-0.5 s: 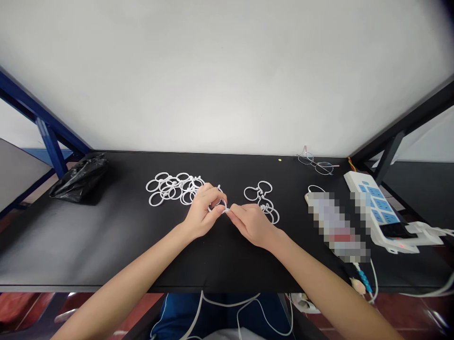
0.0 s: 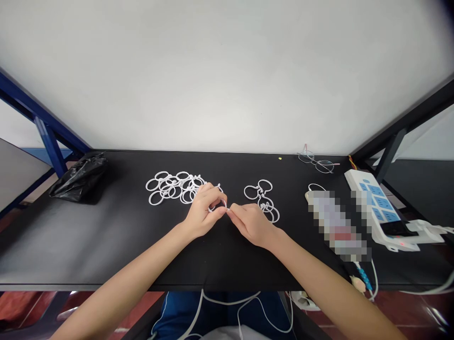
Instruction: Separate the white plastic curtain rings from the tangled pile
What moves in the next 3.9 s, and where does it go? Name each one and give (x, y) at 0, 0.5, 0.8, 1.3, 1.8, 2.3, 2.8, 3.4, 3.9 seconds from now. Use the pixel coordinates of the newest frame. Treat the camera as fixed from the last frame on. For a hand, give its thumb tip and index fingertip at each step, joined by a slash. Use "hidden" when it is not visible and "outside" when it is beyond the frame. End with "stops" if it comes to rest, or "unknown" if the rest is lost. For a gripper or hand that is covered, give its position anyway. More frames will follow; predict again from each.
white plastic curtain ring: hidden (216, 193) (216, 193) (216, 193) (219, 192) (219, 192) (220, 195) (234, 199) (226, 188)
left hand: (226, 208)/(226, 207) (224, 210)/(219, 197) (223, 199)/(214, 193) (222, 198)/(213, 194) (218, 194)/(213, 190) (218, 192)/(214, 189) (227, 200)/(229, 194) (228, 199)/(232, 191) (222, 187)/(221, 192)
right hand: (229, 212)/(236, 224) (237, 201)/(242, 213) (234, 199)/(238, 199) (233, 206)/(233, 205) (240, 200)/(236, 201) (242, 201)/(234, 203) (240, 194)/(239, 197) (240, 194)/(246, 188) (236, 194)/(236, 187)

